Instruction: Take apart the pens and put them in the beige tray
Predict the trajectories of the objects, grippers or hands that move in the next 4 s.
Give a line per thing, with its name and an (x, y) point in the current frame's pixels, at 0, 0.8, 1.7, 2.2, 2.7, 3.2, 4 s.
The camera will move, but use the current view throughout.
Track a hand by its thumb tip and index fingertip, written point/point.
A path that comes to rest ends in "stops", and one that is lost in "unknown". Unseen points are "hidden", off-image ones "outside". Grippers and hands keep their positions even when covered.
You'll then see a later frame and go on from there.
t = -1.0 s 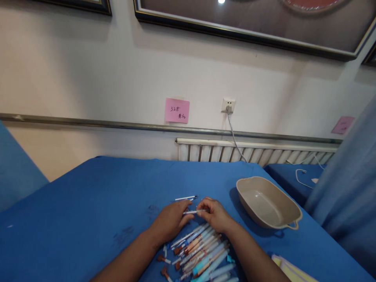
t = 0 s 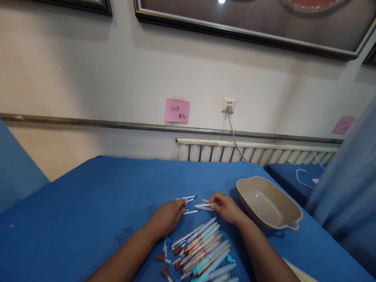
pale blue pen: (188, 235) (188, 235) (186, 236) (197, 226) (190, 217) (192, 220) (194, 215)
left hand: (187, 209)/(186, 210) (185, 223)/(183, 224) (187, 213)/(188, 208) (192, 229)/(193, 227) (188, 220)/(188, 222) (190, 221)/(188, 229) (189, 220)/(186, 225)
right hand: (211, 206)/(211, 206) (207, 216)/(205, 215) (199, 233)/(197, 226) (199, 231)/(198, 225) (197, 216)/(199, 218) (195, 217)/(197, 220) (197, 218)/(199, 215)

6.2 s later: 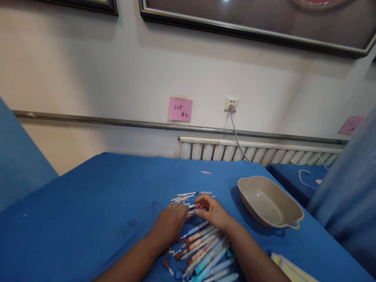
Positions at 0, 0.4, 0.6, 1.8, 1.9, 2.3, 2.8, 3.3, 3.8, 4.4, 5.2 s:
lavender pen with brown topper: (195, 230) (195, 230) (195, 230) (195, 230) (195, 230) (195, 230) (194, 222) (192, 216) (195, 217) (195, 216) (193, 213)
left hand: (191, 216)/(189, 218) (191, 217)/(188, 219) (189, 215)/(187, 217) (185, 220)/(186, 218) (184, 221)/(186, 219) (183, 215)/(185, 213) (192, 224)/(192, 217) (191, 217)/(189, 220) (192, 219)/(192, 221) (192, 219)/(189, 223) (190, 216)/(189, 218)
right hand: (194, 212)/(196, 206) (195, 207)/(197, 209) (196, 207)/(200, 210) (207, 210)/(206, 206) (208, 210)/(206, 206) (204, 220)/(202, 215) (204, 224)/(203, 222) (195, 219)/(196, 216) (196, 220)/(197, 216) (196, 220)/(198, 215) (196, 210)/(197, 214)

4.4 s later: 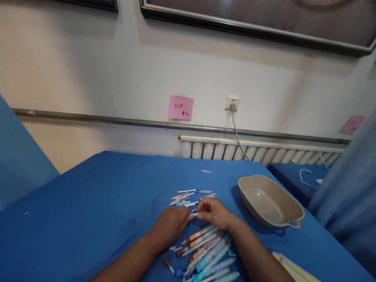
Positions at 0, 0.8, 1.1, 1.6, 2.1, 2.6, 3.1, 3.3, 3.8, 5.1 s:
lavender pen with brown topper: (196, 215) (194, 211) (198, 210) (196, 211) (190, 213) (192, 210) (193, 209) (191, 211) (191, 212) (184, 219)
left hand: (192, 218)/(189, 222) (190, 215)/(190, 216) (190, 213)/(188, 217) (189, 214)/(188, 216) (187, 211)/(184, 215) (188, 214)/(188, 216) (188, 213)/(187, 216) (187, 212)/(187, 214) (189, 216)/(190, 215) (176, 200)/(179, 203)
right hand: (197, 218)/(198, 214) (197, 208)/(198, 213) (195, 214)/(197, 208) (199, 206)/(202, 210) (209, 201)/(211, 203) (203, 207)/(203, 209) (202, 208)/(202, 211) (211, 206)/(210, 208) (212, 194)/(209, 194) (202, 189)/(199, 186)

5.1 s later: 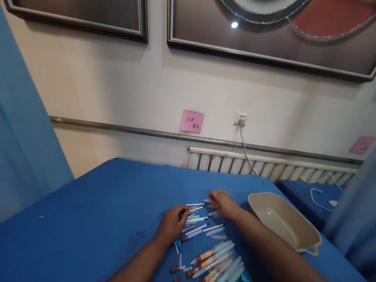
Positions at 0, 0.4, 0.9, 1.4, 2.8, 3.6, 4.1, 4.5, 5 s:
pale pink patterned pen: (211, 251) (211, 251) (206, 245) (207, 252) (207, 243) (206, 242) (206, 246) (206, 246) (205, 239)
left hand: (188, 211)/(190, 214) (181, 214)/(183, 215) (172, 234)/(173, 230) (180, 240)/(182, 241) (206, 250)/(205, 253) (202, 251)/(201, 252) (202, 253)/(203, 254) (203, 253)/(203, 253) (201, 249)/(200, 250)
right hand: (213, 202)/(209, 199) (218, 221)/(215, 218) (218, 255)/(213, 245) (220, 256)/(218, 249) (210, 241)/(215, 254) (212, 244)/(211, 233) (212, 238)/(208, 238) (212, 237)/(209, 238) (214, 236)/(214, 238)

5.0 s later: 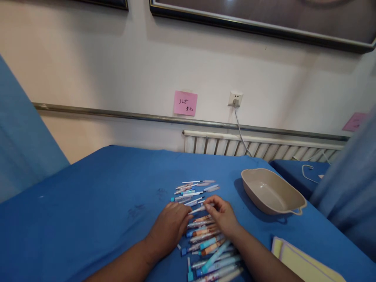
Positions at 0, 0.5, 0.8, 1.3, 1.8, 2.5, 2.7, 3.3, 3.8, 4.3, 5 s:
orange patterned pen: (204, 224) (204, 224) (204, 224) (204, 224) (204, 224) (205, 220) (200, 216) (200, 215) (199, 215) (196, 215) (189, 213)
left hand: (192, 216)/(192, 218) (189, 215)/(191, 213) (193, 215)/(193, 217) (189, 214)/(193, 213) (191, 217)/(195, 218) (193, 218)/(198, 214) (196, 222)/(200, 217) (194, 218)/(195, 220) (194, 218)/(193, 224) (195, 222)/(195, 214) (191, 217)/(189, 216)
right hand: (205, 206)/(205, 208) (217, 197)/(217, 201) (206, 205)/(207, 208) (215, 205)/(211, 204) (217, 215)/(211, 211) (217, 218)/(214, 216) (209, 217)/(206, 213) (205, 210)/(207, 219) (203, 212)/(204, 217) (204, 210)/(205, 213) (216, 196)/(217, 200)

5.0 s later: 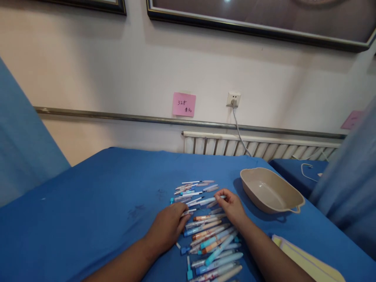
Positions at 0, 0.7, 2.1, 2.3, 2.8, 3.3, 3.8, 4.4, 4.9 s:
light blue pen barrel: (209, 201) (207, 205) (208, 208) hidden hidden hidden hidden hidden hidden
orange pen with pale blue barrel: (207, 218) (207, 218) (207, 220) (201, 216) (198, 214) (197, 216) (198, 214) (201, 212) (201, 211)
left hand: (190, 216)/(188, 215) (189, 211)/(188, 217) (188, 214)/(190, 218) (189, 214)/(192, 213) (193, 217)/(195, 217) (193, 219)/(193, 222) (193, 222)/(193, 218) (192, 217)/(189, 224) (192, 217)/(189, 226)
right hand: (215, 196)/(216, 199) (210, 202)/(210, 205) (215, 227)/(213, 220) (210, 218)/(211, 216) (204, 208)/(208, 217) (201, 213)/(203, 217) (202, 214)/(203, 213) (202, 214)/(203, 213) (204, 211)/(204, 210)

